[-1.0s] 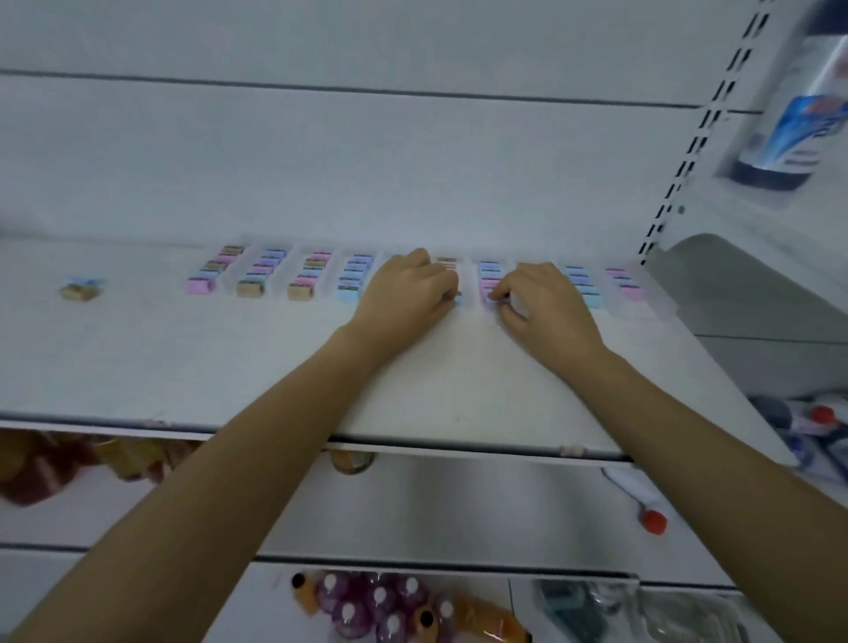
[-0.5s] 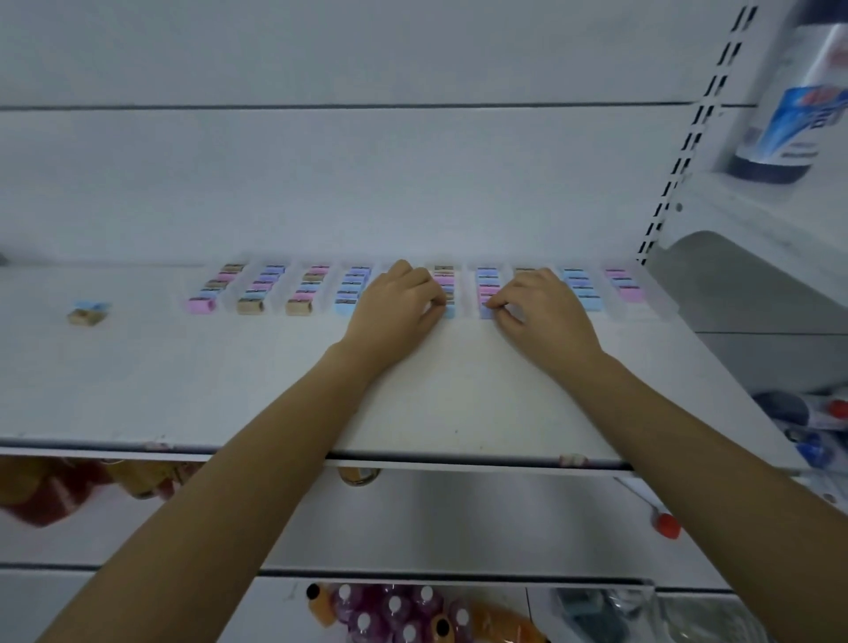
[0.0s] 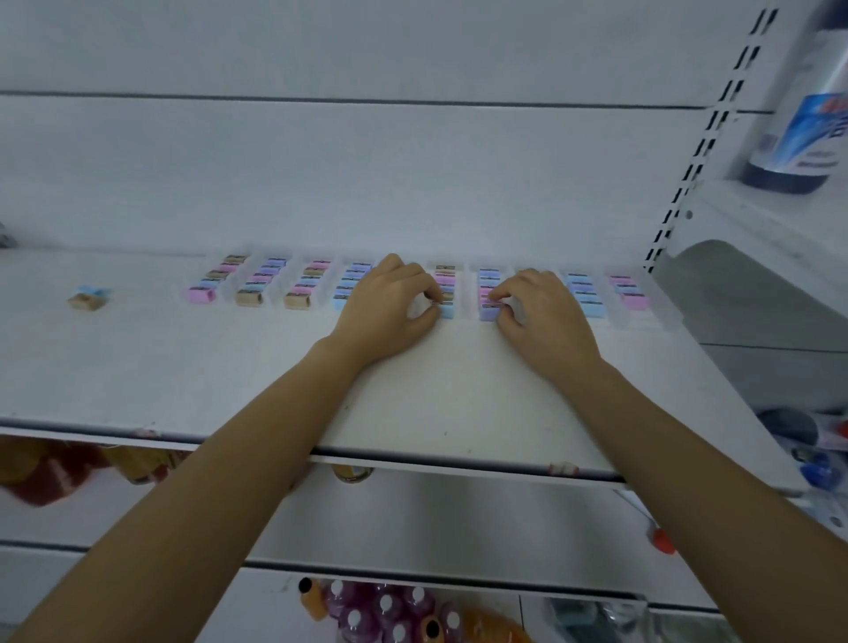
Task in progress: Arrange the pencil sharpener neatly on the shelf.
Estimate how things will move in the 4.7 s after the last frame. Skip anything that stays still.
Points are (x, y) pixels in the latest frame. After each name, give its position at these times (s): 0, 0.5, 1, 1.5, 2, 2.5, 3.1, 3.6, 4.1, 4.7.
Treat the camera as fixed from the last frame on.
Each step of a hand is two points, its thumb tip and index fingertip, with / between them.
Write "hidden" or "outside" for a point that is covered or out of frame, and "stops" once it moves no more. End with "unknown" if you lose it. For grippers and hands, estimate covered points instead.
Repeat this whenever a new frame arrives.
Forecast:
light blue pencil sharpener: (94, 292) (94, 292) (94, 292) (94, 283) (80, 252) (58, 226) (170, 251) (347, 314) (556, 249) (541, 273)
tan brown pencil sharpener: (87, 302) (87, 302) (87, 302) (101, 289) (114, 276) (135, 259) (236, 311) (453, 398) (624, 348) (604, 293)
left hand: (435, 302)/(431, 303) (248, 250)/(254, 240) (8, 310)/(39, 277) (82, 284)/(100, 256) (95, 260)/(82, 246) (59, 238)/(62, 211) (169, 259)/(180, 233) (370, 346)/(369, 310) (566, 261)/(564, 240) (539, 275)/(539, 270)
right hand: (511, 303)/(496, 297) (314, 314)/(304, 304) (89, 319)/(97, 296) (76, 289)/(75, 270) (102, 282)/(86, 247) (122, 266)/(119, 245) (219, 329)/(216, 283) (444, 422)/(438, 371) (608, 353)/(606, 322) (608, 299)/(602, 288)

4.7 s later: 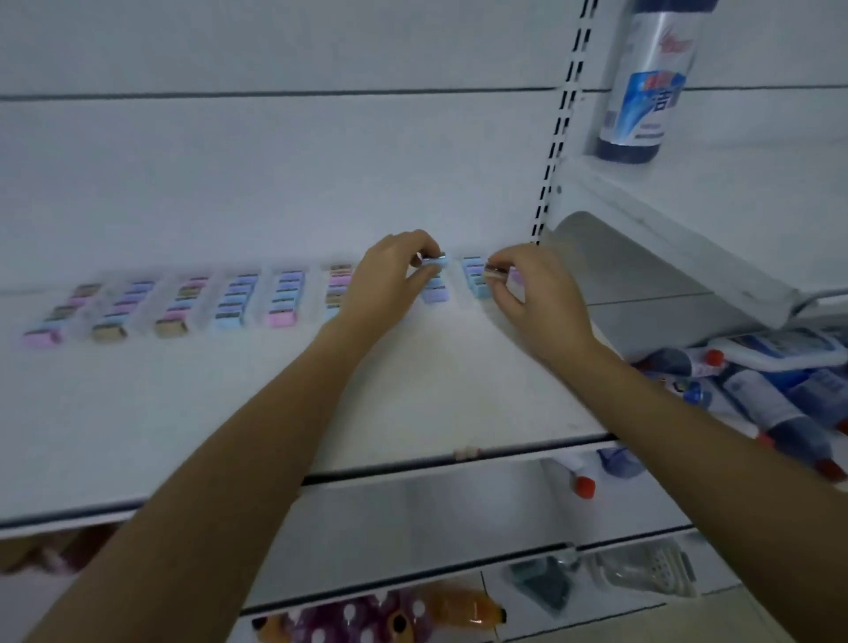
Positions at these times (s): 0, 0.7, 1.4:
light blue pencil sharpener: (433, 261) (446, 302) (445, 305)
tan brown pencil sharpener: (494, 273) (487, 301) (486, 300)
left hand: (431, 264)/(431, 258) (440, 300)/(430, 307) (433, 297)/(429, 295)
right hand: (498, 279)/(491, 268) (495, 288)/(487, 290) (497, 288)/(491, 286)

